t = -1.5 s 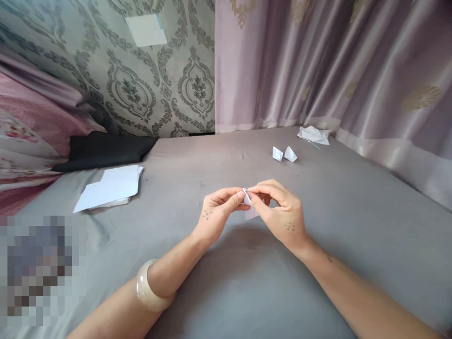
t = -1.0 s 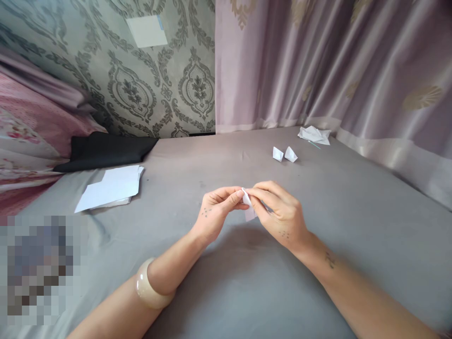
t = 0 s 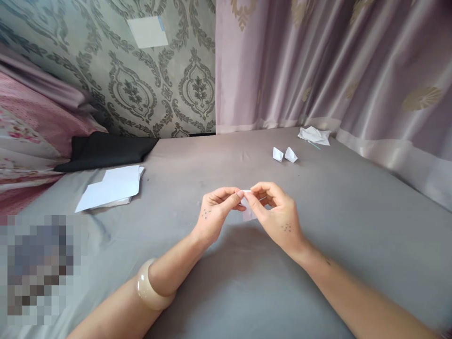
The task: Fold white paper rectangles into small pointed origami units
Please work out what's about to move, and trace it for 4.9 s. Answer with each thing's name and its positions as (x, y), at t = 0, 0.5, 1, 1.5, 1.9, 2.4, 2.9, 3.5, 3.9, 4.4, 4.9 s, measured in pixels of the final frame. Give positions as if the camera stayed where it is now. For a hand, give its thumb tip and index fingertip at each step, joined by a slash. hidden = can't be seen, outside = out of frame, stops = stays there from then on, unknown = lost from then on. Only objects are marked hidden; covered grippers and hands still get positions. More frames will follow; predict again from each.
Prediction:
white folded origami paper: (249, 205) (246, 196) (246, 205) (249, 214) (248, 213) (249, 215) (246, 218) (245, 223) (242, 223) (248, 206) (250, 204)
left hand: (245, 193)/(246, 197) (245, 193)/(248, 194) (247, 192)/(248, 195) (246, 193)/(244, 190) (247, 193)/(245, 191) (247, 193)/(247, 193) (243, 193)/(239, 201) (244, 193)/(234, 208) (242, 191)/(230, 208) (238, 189)/(242, 206) (246, 200)/(250, 208)
right hand: (249, 196)/(251, 196) (253, 200)/(242, 191) (249, 196)/(245, 194) (248, 195)/(245, 192) (248, 196)/(245, 191) (247, 193)/(244, 196) (240, 195)/(240, 205) (238, 198)/(243, 209) (239, 197)/(242, 211) (247, 189)/(247, 197) (252, 186)/(252, 194)

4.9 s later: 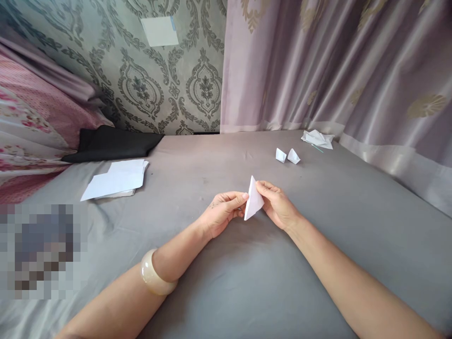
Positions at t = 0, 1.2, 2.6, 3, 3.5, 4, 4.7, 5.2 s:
white folded origami paper: (253, 200) (239, 192) (237, 198) (242, 204) (251, 208) (244, 201) (243, 210) (244, 198)
left hand: (250, 195)/(252, 204) (240, 197)/(244, 194) (232, 199)/(242, 188) (238, 201)/(242, 186) (246, 201)/(253, 197) (247, 192)/(246, 198) (247, 193)/(246, 201) (248, 196)/(246, 200)
right hand: (256, 182)/(254, 191) (248, 202)/(246, 198) (251, 199)/(243, 194) (250, 188)/(244, 191) (252, 194)/(251, 200) (250, 191)/(243, 195) (245, 201)/(244, 206) (246, 195)/(243, 198)

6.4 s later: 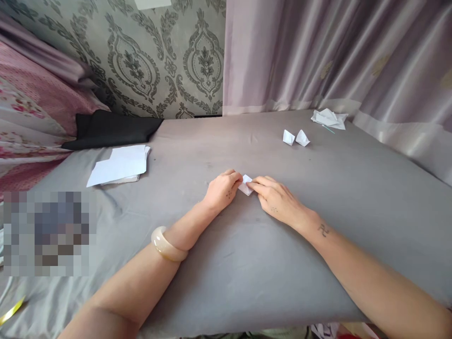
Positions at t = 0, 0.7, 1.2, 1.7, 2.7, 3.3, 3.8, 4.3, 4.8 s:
left hand: (239, 181)/(242, 185) (233, 190)/(244, 193) (244, 189)/(245, 192) (239, 186)/(239, 191) (237, 181)/(235, 187) (237, 181)/(234, 187) (239, 180)/(245, 179) (240, 182)/(248, 187) (233, 180)/(238, 183)
right hand: (261, 191)/(247, 191) (262, 196)/(244, 190) (252, 194)/(249, 190) (257, 184)/(254, 190) (255, 181)/(257, 191) (254, 182)/(258, 191) (257, 180)/(260, 181) (259, 183)/(247, 182) (252, 191)/(242, 183)

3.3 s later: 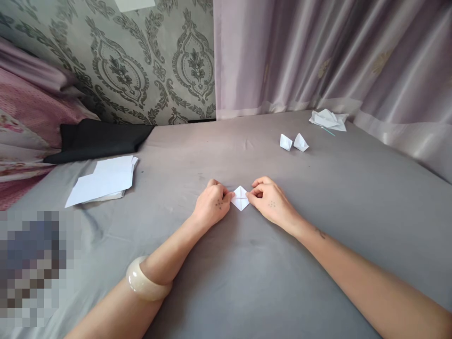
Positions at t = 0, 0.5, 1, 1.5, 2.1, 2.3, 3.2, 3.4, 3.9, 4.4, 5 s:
white folded origami paper: (240, 198) (242, 198) (241, 199) (237, 198) (238, 198) (238, 197) (244, 205) (244, 205) (240, 198) (239, 184) (239, 191)
left hand: (231, 193)/(227, 200) (232, 193)/(239, 191) (232, 195)/(242, 200) (225, 194)/(231, 196) (228, 194)/(226, 190) (227, 195)/(228, 189) (240, 200)/(237, 199) (248, 200)/(244, 197) (243, 190)/(241, 196) (243, 187)/(242, 189) (241, 194)/(239, 200)
right hand: (249, 195)/(253, 205) (252, 192)/(256, 193) (253, 197)/(241, 196) (246, 206)/(235, 197) (245, 209)/(235, 198) (245, 209)/(235, 199) (248, 204)/(242, 187) (248, 201)/(246, 188) (247, 203)/(246, 211) (245, 193)/(239, 195) (252, 191)/(248, 180)

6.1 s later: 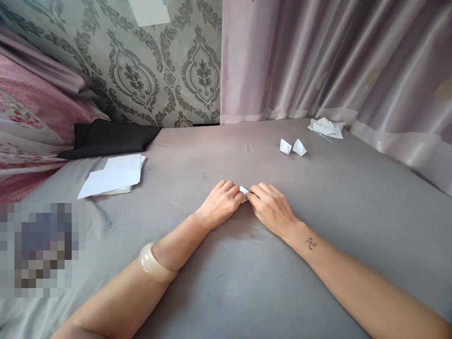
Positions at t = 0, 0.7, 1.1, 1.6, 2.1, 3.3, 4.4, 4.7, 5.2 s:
left hand: (240, 195)/(237, 203) (235, 193)/(234, 199) (236, 193)/(232, 198) (235, 194)/(228, 200) (234, 194)/(227, 200) (229, 190)/(225, 194) (228, 197)/(244, 198) (231, 199)/(242, 199) (243, 197)/(241, 194)
right hand: (252, 196)/(247, 200) (251, 196)/(249, 204) (248, 194)/(249, 201) (247, 196)/(254, 200) (247, 196)/(258, 203) (242, 191)/(248, 205) (247, 198)/(240, 193) (247, 195)/(242, 188) (249, 196)/(245, 193)

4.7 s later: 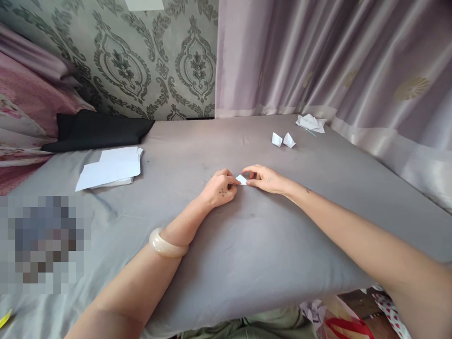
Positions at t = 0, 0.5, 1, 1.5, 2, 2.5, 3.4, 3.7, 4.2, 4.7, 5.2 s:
white folded origami paper: (242, 180) (242, 181) (252, 179) (256, 187) (253, 180) (251, 175) (254, 176) (252, 174) (254, 183) (256, 196) (253, 181)
left hand: (233, 186)/(242, 185) (244, 183)/(242, 181) (255, 179)/(246, 182) (256, 181)/(251, 188) (251, 177)/(248, 184) (250, 175)/(247, 178) (252, 178)/(248, 180) (254, 177)/(247, 180) (253, 178)/(254, 182) (256, 194)/(254, 201) (254, 183)/(250, 184)
right hand: (246, 182)/(241, 176) (249, 181)/(246, 180) (256, 173)/(250, 175) (260, 171)/(262, 186) (256, 176)/(253, 182) (260, 174)/(256, 177) (260, 175)/(256, 177) (256, 178)/(251, 178) (258, 181)/(255, 186) (261, 191)/(256, 197) (255, 184)/(257, 185)

